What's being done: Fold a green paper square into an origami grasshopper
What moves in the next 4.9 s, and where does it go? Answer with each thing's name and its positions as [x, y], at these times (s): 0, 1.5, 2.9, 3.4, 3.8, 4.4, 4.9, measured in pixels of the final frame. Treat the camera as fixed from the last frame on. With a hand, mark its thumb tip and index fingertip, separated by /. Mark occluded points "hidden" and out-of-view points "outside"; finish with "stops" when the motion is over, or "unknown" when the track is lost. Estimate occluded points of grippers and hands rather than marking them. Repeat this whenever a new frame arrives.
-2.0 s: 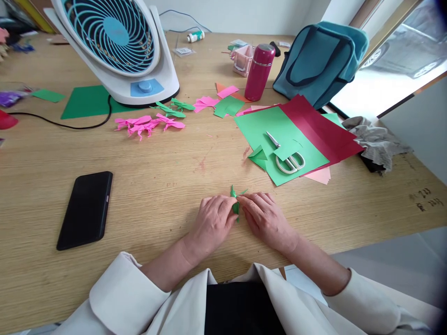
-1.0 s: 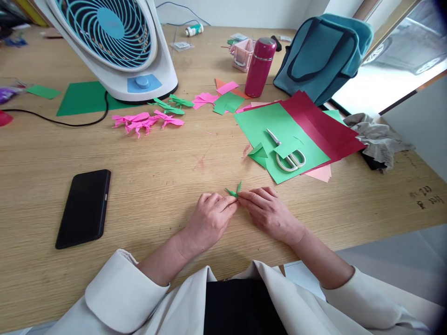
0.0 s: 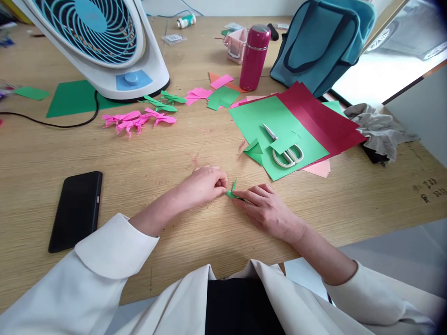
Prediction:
left hand: [224, 188]/[224, 191] [227, 192]/[226, 195] [227, 200]/[232, 198] [224, 206]/[232, 199] [222, 207]/[231, 198] [223, 209]/[231, 198] [218, 210]/[226, 202]

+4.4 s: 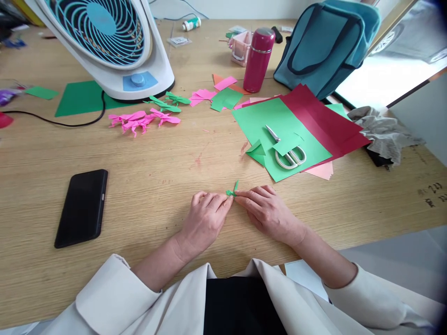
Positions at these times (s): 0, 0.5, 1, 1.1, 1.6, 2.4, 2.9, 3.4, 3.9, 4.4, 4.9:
green origami grasshopper: [233, 193] [232, 193] [233, 193] [232, 193] [242, 190] [213, 170] [220, 176] stops
left hand: [226, 209]/[233, 198] [221, 210]/[229, 202] [225, 195]/[223, 197] [228, 197]/[225, 197] [235, 193]/[232, 194] [215, 173]/[210, 179] [208, 172]/[212, 166] [210, 176]/[214, 179] [213, 180]/[214, 181] [206, 183]/[217, 185] [216, 178]/[212, 176]
right hand: [245, 208]/[235, 202] [245, 208]/[232, 200] [244, 207]/[232, 198] [244, 207]/[232, 199] [245, 195]/[247, 199] [212, 176]/[219, 180] [220, 177]/[221, 181] [216, 182]/[221, 188] [215, 183]/[222, 189] [219, 181]/[226, 187] [219, 182]/[226, 187]

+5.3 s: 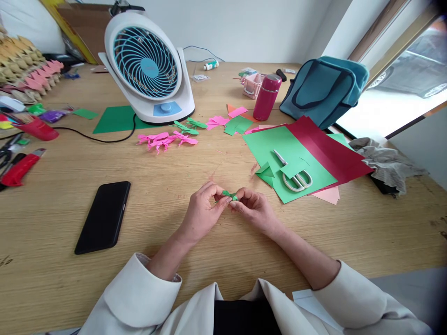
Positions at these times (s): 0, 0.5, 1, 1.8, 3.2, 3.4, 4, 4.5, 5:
green origami grasshopper: [230, 196] [231, 194] [232, 194] [228, 195] [223, 194] [224, 194] [227, 187] [226, 187] [222, 187]
left hand: [228, 197]/[224, 202] [229, 197]/[224, 203] [230, 200]/[224, 208] [228, 195]/[226, 200] [223, 189]/[219, 195] [224, 191]/[220, 196] [233, 197]/[228, 199] [232, 198]/[226, 202] [230, 195]/[224, 201]

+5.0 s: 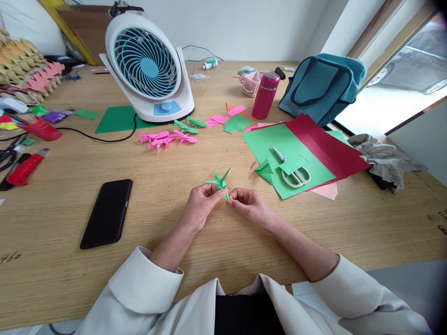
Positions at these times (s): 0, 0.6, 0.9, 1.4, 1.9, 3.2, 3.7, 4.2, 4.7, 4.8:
green origami grasshopper: [221, 183] [224, 185] [222, 184] [224, 182] [225, 181] [220, 177] [218, 176] [217, 174] [214, 174] [213, 173]
white-handled scissors: [288, 167] [288, 167] [288, 167] [288, 167] [288, 167] [288, 167] [286, 166] [289, 165] [254, 175] [247, 190]
small green paper rectangle: [291, 165] [291, 165] [291, 165] [291, 165] [291, 165] [289, 155] [237, 154] stops
left hand: [230, 191]/[224, 197] [233, 194]/[227, 200] [232, 192]/[223, 200] [232, 194]/[225, 197] [233, 193]/[227, 196] [225, 188]/[219, 191] [224, 186]/[218, 191] [221, 184]/[217, 186] [218, 183]/[214, 185] [217, 182]/[213, 185]
right hand: [225, 200]/[231, 205] [224, 200]/[231, 206] [224, 202]/[234, 207] [226, 198]/[233, 206] [228, 196]/[234, 205] [284, 152]/[280, 146] [293, 169]/[296, 166] [291, 172]/[297, 170] [251, 186]/[256, 189] [242, 196]/[249, 202]

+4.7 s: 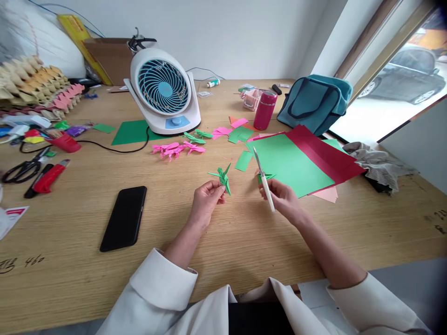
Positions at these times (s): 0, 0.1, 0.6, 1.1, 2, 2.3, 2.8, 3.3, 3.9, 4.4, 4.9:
green origami grasshopper: [223, 179] [223, 178] [218, 178] [216, 179] stops
white-handled scissors: [263, 177] [258, 190] [240, 211] [238, 213] [237, 212] [237, 212] [237, 212] [237, 212] [236, 211] stops
right hand: [258, 189]/[262, 192] [251, 198]/[256, 204] [241, 221]/[244, 230] [239, 223]/[250, 236] [239, 221]/[245, 232] stops

